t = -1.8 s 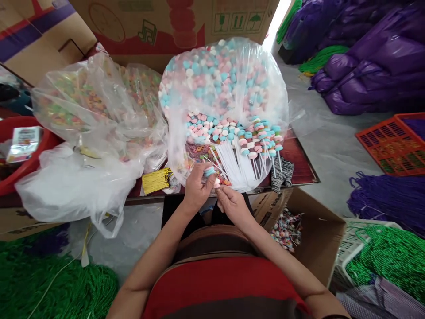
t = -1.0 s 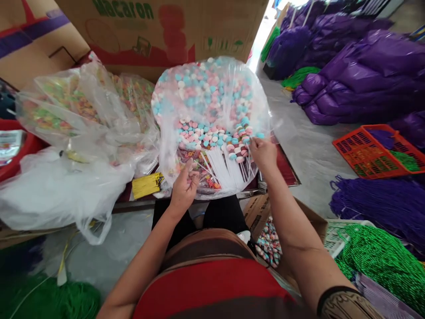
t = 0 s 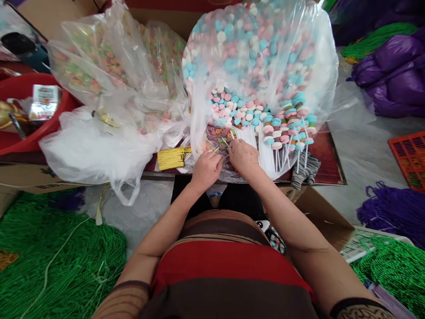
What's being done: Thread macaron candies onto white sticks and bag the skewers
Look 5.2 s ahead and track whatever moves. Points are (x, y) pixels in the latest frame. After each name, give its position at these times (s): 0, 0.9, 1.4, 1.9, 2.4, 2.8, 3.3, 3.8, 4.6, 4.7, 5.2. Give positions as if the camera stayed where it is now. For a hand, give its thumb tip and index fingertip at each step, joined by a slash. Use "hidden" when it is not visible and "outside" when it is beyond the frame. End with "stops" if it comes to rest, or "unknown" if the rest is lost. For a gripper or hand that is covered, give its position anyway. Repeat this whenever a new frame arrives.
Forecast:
white stick: (227, 144) (267, 162) (289, 146) (262, 172) (237, 145) (223, 142) (231, 107) (235, 104) (245, 149) (244, 150) (238, 172)
white and pink macaron candy: hidden hidden hidden hidden hidden hidden hidden (230, 109) (226, 151) (225, 151) (215, 148)
left hand: (220, 158)/(222, 161) (215, 133)/(217, 136) (221, 130)/(223, 134) (214, 138)/(219, 138) (209, 137)/(210, 138) (205, 140)/(203, 142) (216, 154)/(220, 153) (217, 152)/(216, 156) (225, 144)/(224, 145) (225, 144)/(226, 148) (220, 145)/(217, 147)
right hand: (230, 146)/(230, 145) (269, 145)/(265, 147) (297, 134)/(281, 144) (261, 144)/(253, 148) (236, 147)/(229, 145) (219, 143)/(218, 146) (227, 110)/(227, 110) (231, 109)/(231, 104) (227, 149)/(225, 146) (225, 150)/(224, 147) (236, 148)/(230, 152)

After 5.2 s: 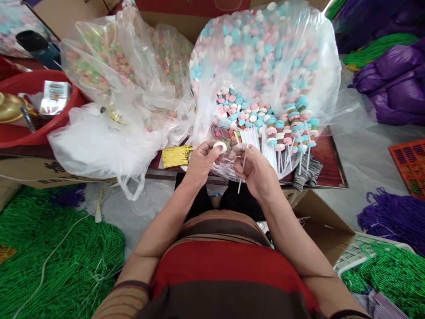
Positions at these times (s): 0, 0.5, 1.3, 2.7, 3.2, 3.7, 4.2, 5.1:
white stick: (242, 170) (244, 180) (275, 145) (232, 165) (234, 166) (237, 173) (241, 172) (273, 162)
white and pink macaron candy: (220, 147) (223, 146) (218, 147) (217, 146) (220, 148) (230, 158) (238, 166) (274, 158)
left hand: (225, 144)/(221, 146) (228, 146)/(223, 143) (218, 142)/(221, 146) (223, 148)/(219, 140) (225, 150)/(220, 142) (234, 161)/(235, 157) (237, 166)/(241, 163) (228, 135)/(230, 138)
right hand: (241, 146)/(234, 150) (237, 161)/(231, 161) (288, 135)/(267, 139) (237, 174)/(227, 164) (238, 175)/(228, 168) (235, 175)/(232, 183) (237, 170)/(237, 182) (274, 163)/(264, 170)

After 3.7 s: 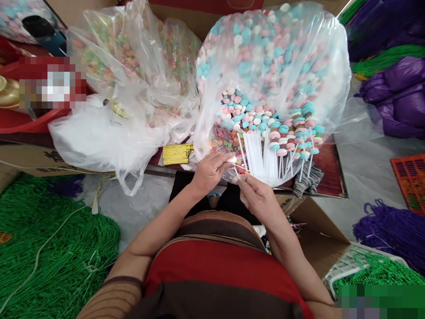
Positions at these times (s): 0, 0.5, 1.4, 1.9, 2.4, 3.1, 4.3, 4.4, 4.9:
white stick: (238, 175) (241, 175) (274, 167) (261, 169) (242, 168) (239, 168) (265, 167) (266, 167) (269, 153)
white and pink macaron candy: (232, 159) (239, 168) (276, 163) (261, 165) (242, 167) (240, 170) (264, 164) (266, 164) (270, 144)
orange gummy candy: hidden hidden hidden (231, 138) (232, 144) (231, 145) (265, 158) (267, 158) (273, 138)
left hand: (235, 163)/(237, 159) (238, 168)/(242, 165) (231, 136)/(232, 139) (229, 140)/(231, 144) (232, 144)/(232, 146) (234, 139)/(227, 144) (231, 120)/(237, 118) (228, 123)/(233, 123) (245, 130)/(236, 129)
right hand: (235, 178)/(232, 185) (237, 173)/(237, 184) (276, 168)/(265, 174) (262, 171)/(252, 177) (243, 173)/(237, 180) (241, 175)/(236, 183) (265, 167)/(254, 177) (266, 168)/(255, 177) (256, 154)/(254, 153)

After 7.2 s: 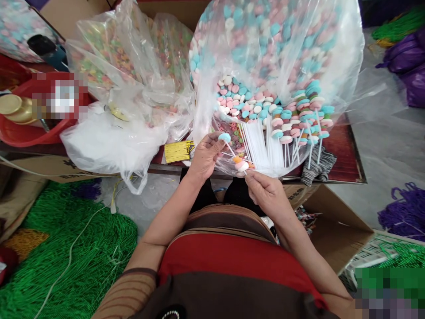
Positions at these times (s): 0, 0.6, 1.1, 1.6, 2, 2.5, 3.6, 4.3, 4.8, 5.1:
white stick: (239, 162) (242, 171) (246, 167) (260, 150) (250, 151) (250, 151) (240, 159) (242, 157) (245, 160) (261, 153)
white and pink macaron candy: (242, 166) (241, 167) (244, 163) (260, 145) (250, 148) (250, 148) (242, 161) (243, 158) (245, 161) (261, 154)
orange gummy candy: (238, 160) (238, 162) (243, 158) (261, 139) (250, 141) (250, 142) (238, 155) (239, 153) (244, 157) (260, 149)
blue macaron candy: (224, 138) (234, 144) (241, 151) (261, 132) (249, 135) (250, 136) (234, 149) (236, 147) (241, 152) (258, 143)
red-orange gummy candy: hidden hidden hidden hidden hidden (209, 132) (225, 129) (233, 141) (239, 147) (257, 137)
left hand: (228, 137)/(222, 134) (234, 146)/(234, 143) (238, 158)/(245, 151) (215, 140)/(217, 142) (210, 148)/(210, 146) (208, 138)/(209, 142) (228, 130)/(219, 129) (231, 137)/(230, 137) (241, 143)/(241, 146) (244, 116)/(250, 116)
right hand: (243, 175)/(235, 180) (241, 175)/(234, 180) (240, 168)/(238, 177) (256, 153)/(249, 161) (247, 152)/(241, 158) (248, 153)/(242, 159) (241, 169)/(233, 174) (241, 163)/(234, 170) (247, 162)/(245, 172) (264, 157)/(258, 169)

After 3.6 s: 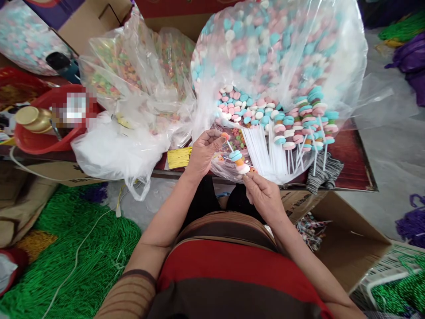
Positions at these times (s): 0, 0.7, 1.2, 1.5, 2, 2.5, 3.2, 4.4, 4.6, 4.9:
white stick: (242, 166) (243, 164) (246, 167) (263, 160) (278, 160) (263, 129) (252, 142) (247, 171) (248, 171) (254, 172)
white and pink macaron candy: (243, 168) (244, 166) (247, 168) (263, 161) (278, 161) (263, 128) (252, 140) (248, 173) (249, 173) (256, 172)
orange gummy candy: (240, 162) (240, 160) (245, 164) (261, 156) (278, 155) (264, 122) (253, 133) (245, 166) (245, 166) (250, 167)
blue macaron candy: (236, 156) (237, 154) (242, 159) (259, 150) (278, 148) (265, 114) (254, 126) (241, 161) (242, 161) (245, 162)
red-orange gummy candy: (226, 136) (234, 148) (240, 154) (258, 144) (277, 141) (266, 106) (255, 118) (236, 153) (238, 154) (240, 155)
white macaron candy: hidden hidden hidden hidden hidden (242, 139) (241, 149) (230, 141) (230, 142) (234, 148)
left hand: (229, 138)/(220, 136) (231, 145)/(231, 144) (241, 151)/(242, 153) (245, 123)/(251, 123) (226, 113)/(229, 115) (244, 131)/(237, 131) (239, 147)/(239, 143) (231, 143)/(229, 136) (232, 145)/(229, 138) (236, 151)/(235, 145)
right hand: (243, 176)/(235, 180) (242, 170)/(235, 177) (249, 169)/(247, 179) (265, 165)/(260, 176) (282, 162)/(275, 173) (256, 138)/(256, 140) (246, 145)/(245, 152) (247, 182)/(243, 189) (249, 181)/(243, 187) (256, 181)/(248, 185)

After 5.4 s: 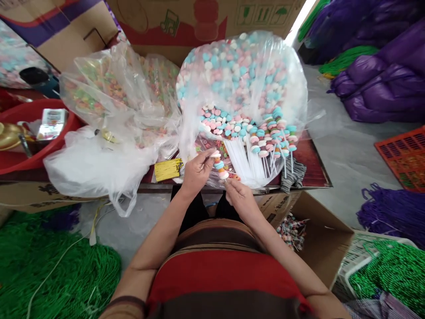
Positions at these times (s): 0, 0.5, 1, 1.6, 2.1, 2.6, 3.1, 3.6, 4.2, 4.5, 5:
white stick: (223, 175) (224, 176) (234, 158) (284, 135) hidden hidden hidden hidden hidden hidden hidden
white and pink macaron candy: (223, 175) (224, 176) (233, 157) (282, 133) hidden hidden hidden hidden hidden hidden hidden
orange gummy candy: (221, 170) (222, 171) (231, 151) hidden hidden hidden hidden hidden hidden hidden hidden
blue macaron candy: (219, 165) (219, 166) (228, 145) hidden hidden hidden hidden hidden hidden hidden hidden
red-orange gummy candy: (217, 159) (218, 161) (226, 139) hidden hidden hidden hidden hidden hidden hidden hidden
white macaron candy: (215, 154) (217, 156) (224, 133) hidden hidden hidden hidden hidden hidden hidden hidden
white stick: hidden (224, 170) (224, 170) (224, 170) (224, 170) (218, 166) (243, 147) (233, 166) (227, 181) (230, 191) (250, 189)
left hand: (216, 156)/(216, 149) (216, 147)/(219, 153) (219, 155)/(218, 146) (211, 162)/(212, 157) (214, 165)/(217, 161) (208, 161)/(208, 153) (209, 160)/(210, 155) (215, 166)/(218, 162) (209, 159)/(214, 165) (227, 171)/(228, 176) (214, 145)/(217, 147)
right hand: (222, 179)/(218, 185) (227, 180)/(224, 188) (241, 170)/(232, 173) (284, 141)/(282, 140) (257, 154)/(251, 154) (225, 167)/(224, 168) (241, 142)/(241, 146) (246, 158)/(249, 162) (238, 184)/(231, 181) (227, 194)/(219, 194) (242, 172)/(233, 170)

